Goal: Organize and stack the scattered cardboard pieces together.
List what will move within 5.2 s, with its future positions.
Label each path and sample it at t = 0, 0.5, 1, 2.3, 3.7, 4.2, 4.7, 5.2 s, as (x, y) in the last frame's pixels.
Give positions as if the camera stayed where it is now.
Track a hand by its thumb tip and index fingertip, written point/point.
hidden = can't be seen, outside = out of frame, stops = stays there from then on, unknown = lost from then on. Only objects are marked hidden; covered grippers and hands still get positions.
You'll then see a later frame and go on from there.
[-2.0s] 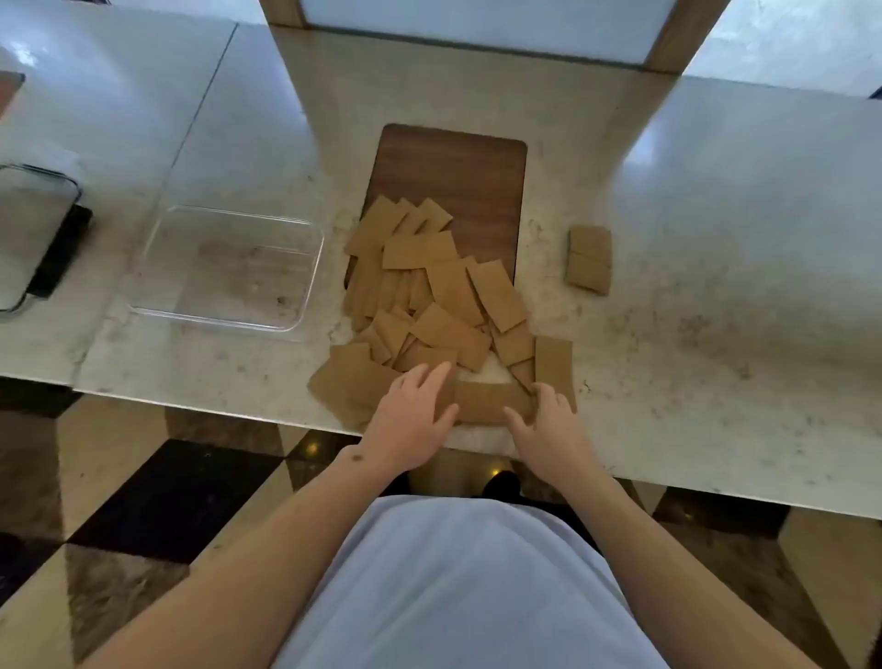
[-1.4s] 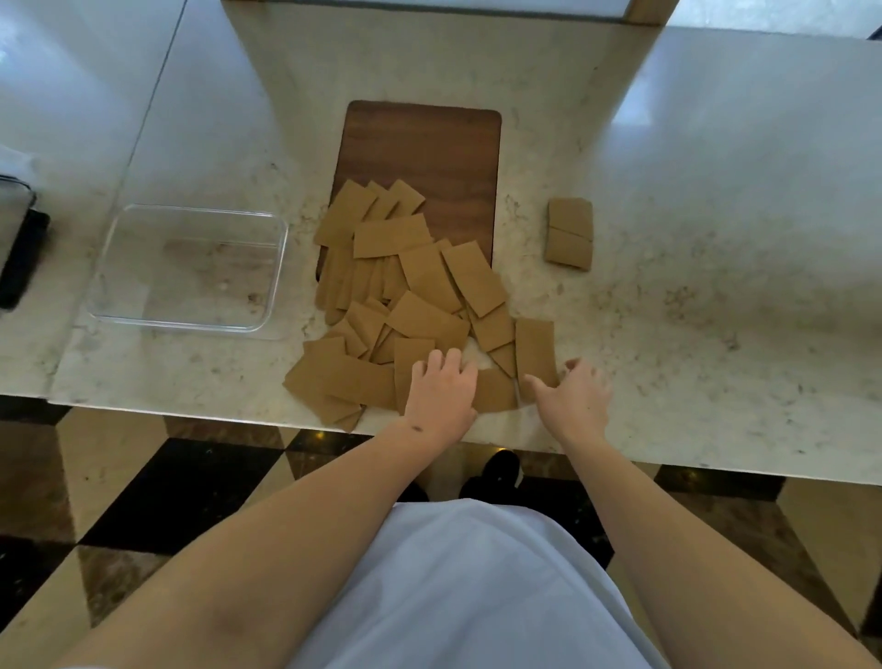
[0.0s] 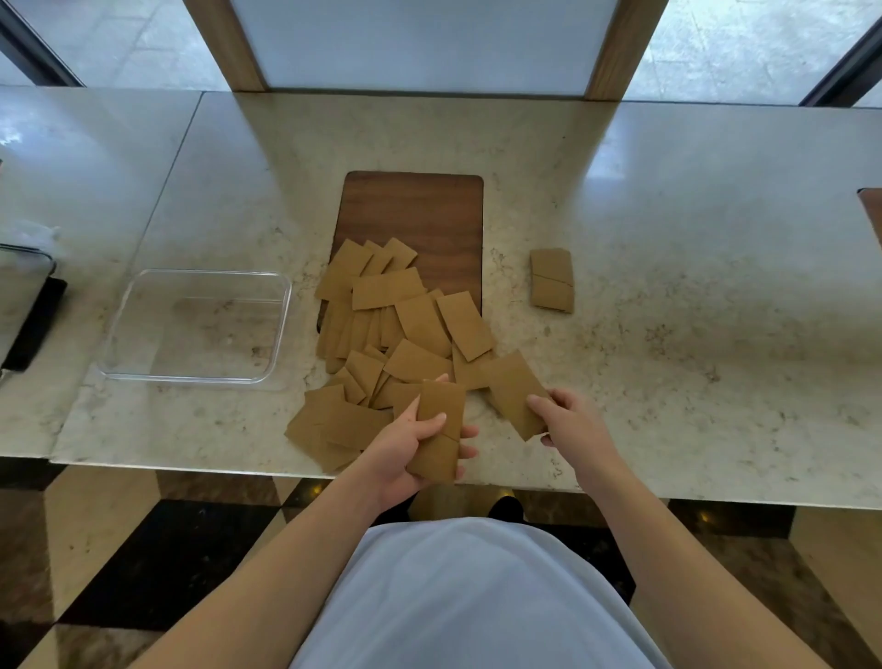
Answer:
stack of brown cardboard sleeves: (438, 432) (434, 432) (437, 424) (280, 475) (289, 451) (278, 452) (296, 464) (251, 459)
brown cardboard sleeve: (515, 395) (472, 407) (455, 421) hidden hidden hidden hidden hidden
brown cardboard sleeve: (405, 399) hidden hidden (435, 408) hidden hidden hidden hidden
brown cardboard sleeve: (356, 426) (356, 426) (356, 426) (356, 426) (356, 426) (354, 420) (307, 444) hidden
left hand: (444, 417)/(450, 385) (424, 361)/(472, 391) (447, 395)/(457, 399) (285, 411)/(323, 420) (254, 394)/(307, 389) (258, 399)/(302, 398) (295, 379)/(356, 401) (231, 395)/(277, 404)
right hand: (530, 393)/(522, 401) (483, 415)/(485, 398) (450, 402)/(481, 381) (405, 417)/(436, 407) (384, 392)/(399, 395) (362, 433)/(386, 417) (311, 441)/(311, 412) (328, 387)/(353, 373)

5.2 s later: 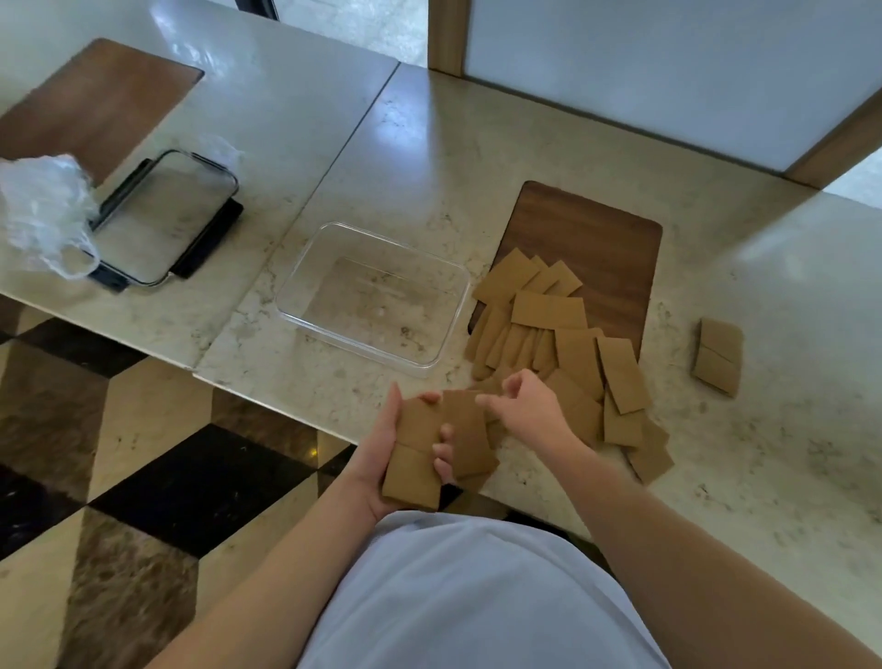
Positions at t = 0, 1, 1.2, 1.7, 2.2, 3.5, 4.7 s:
stack of brown cardboard sleeves: (415, 454) (425, 439) (436, 442) (420, 443) (410, 438) (443, 443) (423, 451)
brown cardboard sleeve: (466, 430) (491, 404) (479, 389) (419, 426) hidden hidden hidden
brown cardboard sleeve: hidden (475, 457) (475, 457) (475, 457) (478, 434) hidden hidden
brown cardboard sleeve: hidden hidden hidden (460, 408) (460, 408) (479, 411) hidden
brown cardboard sleeve: hidden hidden hidden (509, 389) (509, 389) (509, 389) (480, 387)
left hand: (406, 382)/(445, 404) (423, 382)/(447, 394) (426, 371)/(463, 386) (424, 411)/(420, 382) (382, 372)/(425, 377) (450, 384)/(473, 399) (426, 397)/(439, 406)
right hand: (476, 397)/(500, 389) (502, 393)/(501, 398) (484, 395)/(487, 390) (486, 420)/(512, 418) (462, 442)/(487, 437) (473, 434)/(457, 451) (478, 384)/(501, 394)

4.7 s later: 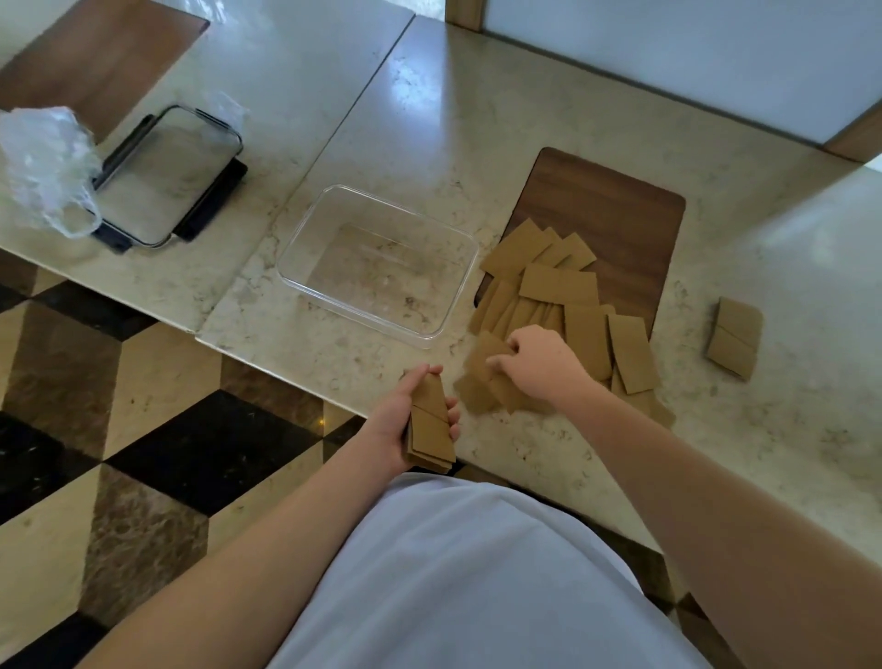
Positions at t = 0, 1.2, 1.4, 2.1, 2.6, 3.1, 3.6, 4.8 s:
stack of brown cardboard sleeves: (429, 421) (444, 419) (464, 413) (573, 375) (584, 367) (584, 383) (580, 370) (601, 397)
brown cardboard sleeve: hidden (509, 348) (511, 371) hidden hidden hidden hidden hidden
brown cardboard sleeve: (633, 353) (633, 353) (633, 353) (633, 353) (658, 333) (633, 359) (606, 358) hidden
brown cardboard sleeve: (633, 403) (633, 403) (633, 403) (633, 403) (633, 403) (633, 403) (633, 403) (656, 377)
left hand: (435, 367)/(448, 377) (449, 352)/(467, 375) (480, 356)/(493, 375) (609, 313)/(601, 338) (606, 320)/(611, 335) (605, 320)/(602, 333) (604, 312)/(583, 323) (629, 352)/(624, 355)
right hand: (489, 358)/(512, 369) (523, 351)/(530, 353) (515, 362)/(530, 353) (628, 356)/(665, 357) (650, 341)/(652, 350) (636, 365)/(627, 367) (623, 398)/(614, 397) (651, 378)/(649, 394)

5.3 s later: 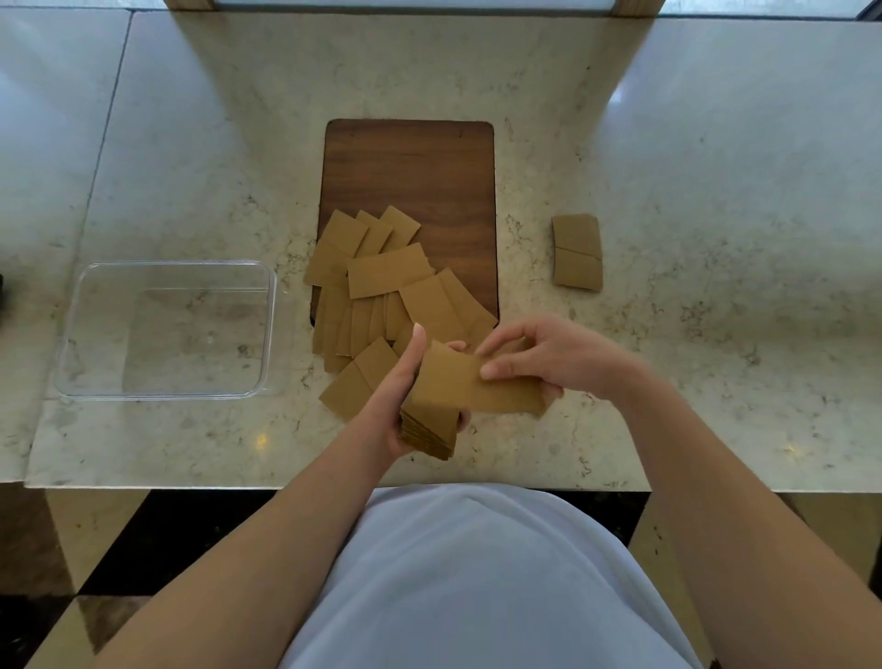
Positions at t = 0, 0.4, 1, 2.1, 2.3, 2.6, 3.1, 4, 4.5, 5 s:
stack of brown cardboard sleeves: (430, 411) (440, 428) (433, 405) (431, 412) (432, 412) (429, 411) (436, 423) (405, 405) (421, 408) (411, 405)
brown cardboard sleeve: (477, 382) (465, 408) hidden hidden hidden hidden hidden hidden hidden hidden
brown cardboard sleeve: (530, 383) (530, 383) (518, 365) (530, 367) (496, 389) (488, 367) (442, 406) hidden hidden hidden
brown cardboard sleeve: (472, 382) (472, 382) (472, 382) (472, 382) hidden hidden hidden (501, 376) (483, 325) (433, 367)
left hand: (429, 326)/(475, 355) (479, 361)/(506, 374) (429, 339)/(439, 359) (435, 344)/(449, 365) (438, 343)/(458, 364) (435, 341)/(454, 364) (460, 371)/(479, 372) (406, 342)/(415, 359) (417, 343)/(434, 355) (426, 365)/(439, 342)
right hand: (475, 370)/(470, 359) (446, 353)/(445, 329) (509, 377)/(538, 351) (533, 351)/(524, 378) (490, 386)/(483, 387) (494, 383)/(494, 373) (431, 386)/(449, 365) (494, 355)/(492, 364) (480, 339)/(458, 356) (439, 383)/(440, 452)

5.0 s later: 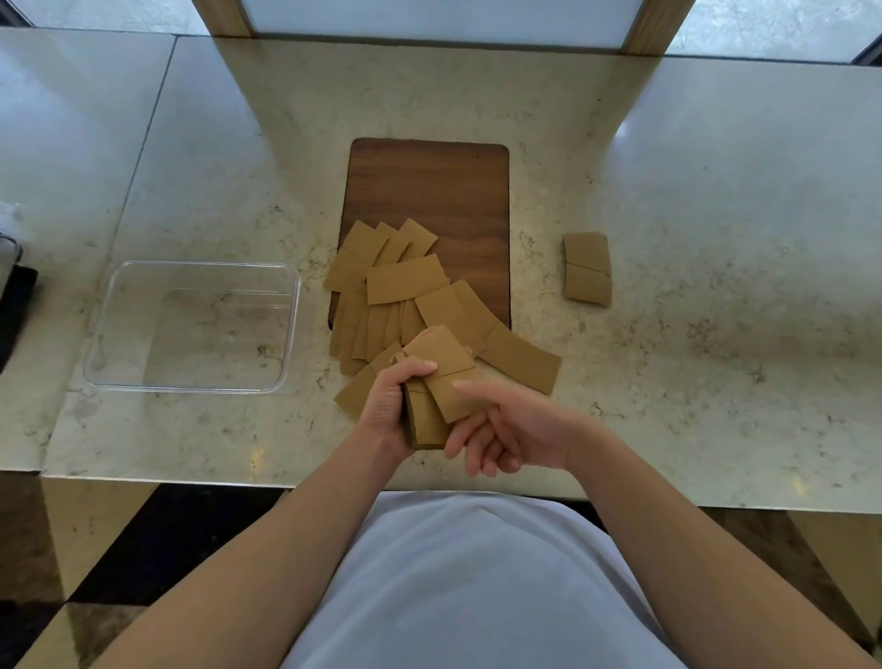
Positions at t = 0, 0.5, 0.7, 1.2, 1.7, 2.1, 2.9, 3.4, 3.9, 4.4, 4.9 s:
stack of brown cardboard sleeves: (426, 407) (434, 394) (435, 404) (442, 420) (423, 414) (382, 421) (344, 462) (368, 489) (323, 489) (325, 456) (370, 434)
brown cardboard sleeve: (521, 359) (511, 353) (516, 361) (522, 364) (440, 382) (386, 402) hidden hidden hidden hidden hidden
brown cardboard sleeve: (446, 314) (446, 314) (446, 314) (446, 314) (446, 314) (446, 314) (455, 326) (411, 462) (314, 474) hidden hidden
brown cardboard sleeve: (364, 383) (364, 383) (364, 383) (364, 383) (364, 383) (364, 383) (364, 383) (364, 383) (364, 383) (378, 362) (368, 415)
left hand: (443, 368)/(454, 349) (442, 356)/(445, 337) (446, 354)/(450, 363) (459, 374)/(454, 370) (428, 360)/(421, 351) (367, 363)/(387, 355) (319, 404)/(354, 405) (375, 402)/(425, 415) (325, 424)/(356, 406) (317, 396)/(337, 401) (366, 380)/(384, 373)
right hand: (456, 384)/(454, 451) (508, 372)/(532, 346) (508, 373)/(528, 363) (528, 366)/(531, 375) (461, 400)/(455, 421) (439, 381)/(444, 456) (463, 314)/(461, 328) (404, 455)/(401, 449) (345, 399)/(360, 359) (386, 373)/(397, 356) (379, 401)/(387, 425)

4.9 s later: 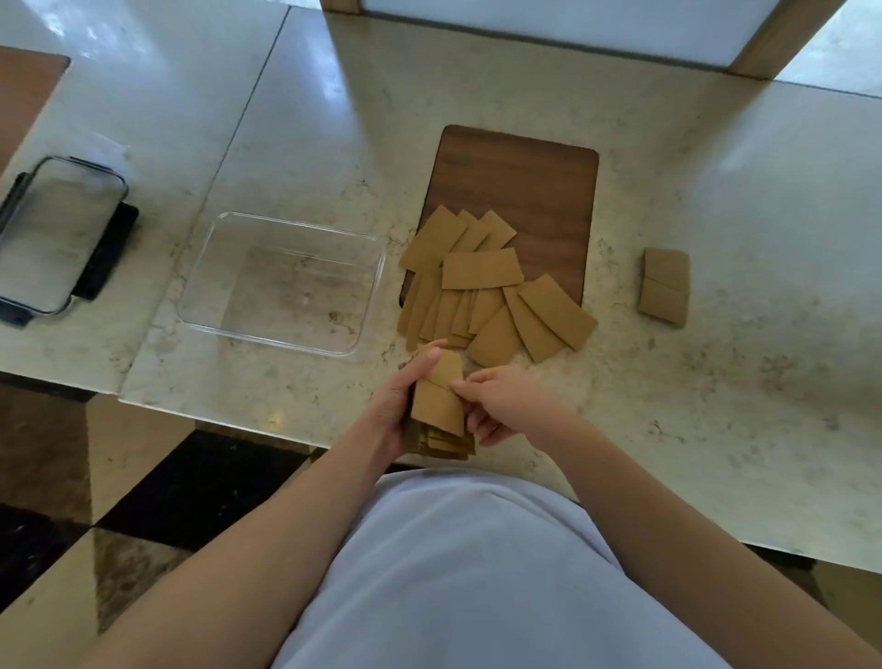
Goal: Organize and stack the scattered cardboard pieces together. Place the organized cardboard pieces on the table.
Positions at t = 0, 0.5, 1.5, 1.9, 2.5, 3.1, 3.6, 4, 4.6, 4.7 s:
stack of brown cardboard sleeves: (440, 411) (411, 415) (452, 428) (453, 410) (469, 390) (484, 407) (547, 371) (656, 307) (687, 265) (685, 269)
brown cardboard sleeve: (463, 387) (457, 385) (464, 425) hidden hidden hidden hidden hidden hidden hidden
brown cardboard sleeve: (557, 312) (557, 312) (557, 312) (558, 303) (543, 335) (497, 397) hidden hidden hidden hidden
left hand: (445, 358)/(459, 354) (417, 387)/(423, 367) (480, 419)/(485, 401) (465, 393)/(471, 396) (486, 366)/(485, 372) (510, 377)/(517, 383) (564, 330)/(542, 339) (654, 277)/(641, 292) (692, 256)/(667, 263) (691, 258)/(668, 265)
right hand: (452, 380)/(456, 405) (464, 394)/(475, 365) (468, 395)/(495, 419) (555, 323)/(588, 304) (539, 329)/(544, 349) (475, 382)/(507, 344) (539, 346)/(534, 351) (653, 281)/(667, 284) (682, 264)/(685, 264) (684, 260)/(692, 260)

